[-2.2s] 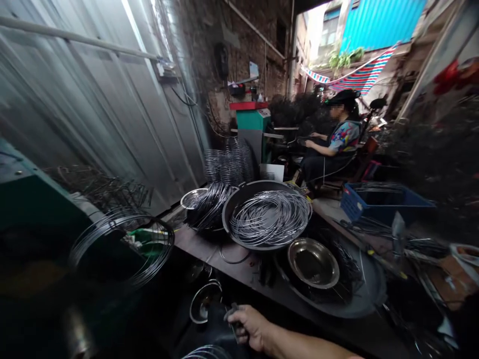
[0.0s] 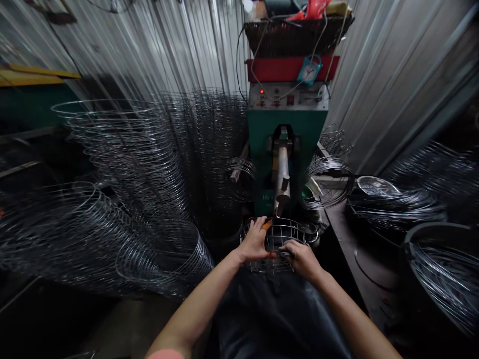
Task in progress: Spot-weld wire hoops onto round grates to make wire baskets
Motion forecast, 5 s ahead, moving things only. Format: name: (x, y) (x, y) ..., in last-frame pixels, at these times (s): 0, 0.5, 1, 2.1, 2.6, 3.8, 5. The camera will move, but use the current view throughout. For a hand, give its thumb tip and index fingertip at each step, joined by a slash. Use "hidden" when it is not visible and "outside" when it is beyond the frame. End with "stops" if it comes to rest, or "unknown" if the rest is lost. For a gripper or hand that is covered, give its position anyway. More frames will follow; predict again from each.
round wire basket: (274, 244) (271, 238) (270, 231) (270, 225) (270, 226) (275, 258) (276, 239)
small metal spacer tool: (284, 249) (282, 240) (285, 232) (318, 258) (337, 291) (285, 257) (285, 239)
left hand: (276, 259)/(273, 221) (275, 248)/(271, 214) (276, 237)/(269, 208) (274, 226)/(271, 199) (271, 229)/(267, 198) (275, 274)/(274, 240) (276, 248)/(274, 219)
right hand: (288, 255)/(278, 251) (284, 241)/(277, 241) (284, 231)/(281, 226) (315, 251)/(315, 249) (332, 278)/(334, 281) (285, 260)/(279, 259) (283, 241)/(279, 241)

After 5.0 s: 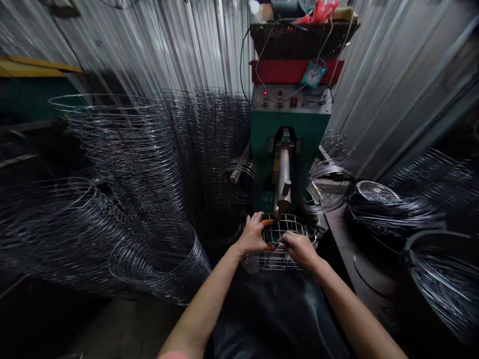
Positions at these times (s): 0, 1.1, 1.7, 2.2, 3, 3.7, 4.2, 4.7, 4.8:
round wire basket: (275, 242) (274, 224) (281, 243) (281, 243) (280, 240) (272, 259) (276, 273) (278, 276) (279, 275)
small metal spacer tool: (284, 242) (313, 281) (329, 319) (329, 331) (325, 330) (280, 253) (282, 279) stops
left hand: (275, 252)/(273, 222) (273, 227)/(267, 206) (278, 250)/(273, 221) (273, 263)/(267, 219) (263, 256)/(247, 224) (264, 272)/(259, 242) (269, 283)/(269, 249) (267, 295)/(268, 257) (267, 293)/(268, 256)
right hand: (283, 244)/(279, 244) (308, 274)/(310, 272) (326, 307)/(325, 306) (320, 325)/(317, 321) (317, 327)/(315, 320) (277, 263)/(274, 258) (279, 282)/(271, 273) (286, 290)/(275, 288) (287, 289)/(276, 287)

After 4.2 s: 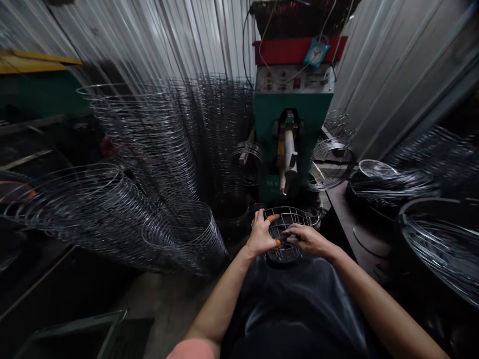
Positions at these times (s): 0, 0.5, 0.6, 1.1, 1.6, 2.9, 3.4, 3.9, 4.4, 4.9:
round wire basket: (285, 233) (287, 237) (288, 237) (294, 218) (292, 216) (281, 197) (281, 196) (279, 198) (283, 218) (287, 221)
small metal spacer tool: (291, 237) (289, 241) (290, 240) (295, 220) (293, 218) (298, 194) (330, 236) (341, 250) (326, 263) (295, 220)
left hand: (279, 242)/(278, 216) (278, 252)/(277, 223) (278, 250)/(277, 222) (282, 229)/(282, 204) (279, 226)/(280, 202) (278, 201)/(275, 182) (274, 209)/(258, 184) (270, 208)/(251, 187) (279, 230)/(271, 202) (285, 233)/(283, 204)
right hand: (288, 239)/(281, 234) (294, 247)/(285, 245) (295, 246)/(286, 245) (295, 223)/(291, 224) (290, 220)/(288, 221) (298, 194)/(296, 195) (326, 239)/(326, 238) (341, 247)/(341, 247) (323, 260)/(323, 256) (291, 222)/(289, 223)

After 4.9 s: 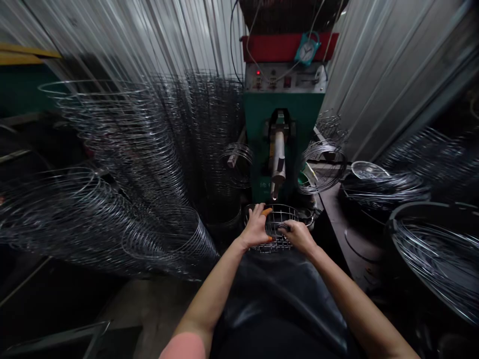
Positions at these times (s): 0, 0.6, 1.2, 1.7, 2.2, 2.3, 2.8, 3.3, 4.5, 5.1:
round wire basket: (275, 228) (271, 226) (270, 222) (269, 217) (269, 209) (269, 203) (269, 203) (266, 209) (270, 222) (269, 217)
small metal spacer tool: (284, 227) (281, 231) (277, 224) (279, 217) (290, 225) (301, 243) (313, 253) (304, 248) (280, 227) (278, 218)
left hand: (273, 240)/(272, 210) (271, 236)/(270, 208) (270, 230)/(267, 201) (271, 222)/(269, 196) (271, 214)/(267, 189) (270, 209)/(266, 186) (266, 213)/(257, 182) (260, 219)/(247, 196) (267, 235)/(267, 203) (273, 225)/(267, 197)
right hand: (280, 230)/(278, 231) (277, 235)/(273, 230) (276, 225)/(272, 225) (280, 218)/(274, 217) (286, 224)/(286, 221) (298, 238)/(296, 237) (313, 247)/(311, 246) (300, 252)/(295, 244) (281, 229)/(273, 228) (279, 220)/(272, 218)

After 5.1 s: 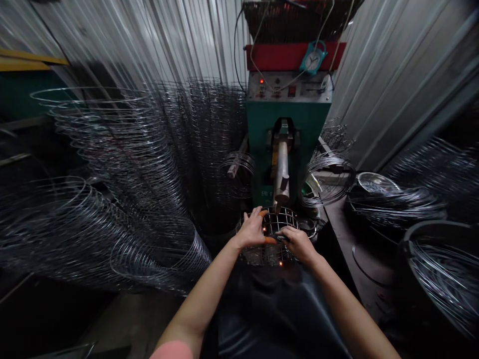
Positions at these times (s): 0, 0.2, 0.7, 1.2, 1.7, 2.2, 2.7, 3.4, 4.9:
round wire basket: (271, 235) (272, 233) (269, 226) (268, 218) (265, 219) (276, 248) (275, 252) (274, 235) (271, 219)
small metal spacer tool: (281, 236) (282, 234) (285, 230) (315, 276) (323, 273) (296, 269) (285, 256) (279, 236) (316, 263)
left hand: (275, 245)/(269, 212) (276, 237)/(270, 210) (273, 229)/(269, 204) (272, 220)/(263, 196) (257, 232)/(242, 206) (266, 265)/(265, 228) (269, 266)/(269, 228) (269, 244)/(266, 211) (269, 224)/(260, 195)
right hand: (282, 239)/(274, 236) (283, 235)/(276, 231) (282, 233)/(281, 225) (314, 275)/(312, 272) (319, 271)/(317, 267) (295, 274)/(288, 275) (284, 265)/(275, 255) (286, 241)/(275, 237) (313, 259)/(311, 257)

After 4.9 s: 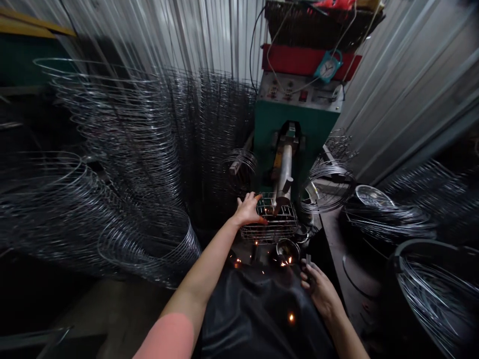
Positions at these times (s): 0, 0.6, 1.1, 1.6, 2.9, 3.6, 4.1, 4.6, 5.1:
round wire basket: (268, 220) (265, 224) (264, 250) (263, 263) (270, 239) (270, 230) (270, 224) (273, 230) (270, 229)
small metal spacer tool: (308, 269) (301, 292) (270, 253) (268, 277) (277, 239) (285, 229) (304, 268) (307, 304) (313, 301)
left hand: (265, 225)/(260, 195) (251, 228)/(239, 207) (254, 260)/(252, 225) (253, 286)/(250, 239) (267, 241)/(265, 213) (268, 229)/(263, 205) (267, 219)/(260, 200) (269, 228)/(263, 206) (258, 246)/(242, 210)
right hand: (305, 265)/(304, 262) (299, 291)/(296, 285) (273, 257)/(266, 259) (265, 282)/(257, 272) (281, 242)/(271, 239) (279, 232)/(279, 223) (301, 260)/(300, 257) (306, 297)/(304, 292) (315, 293)/(313, 293)

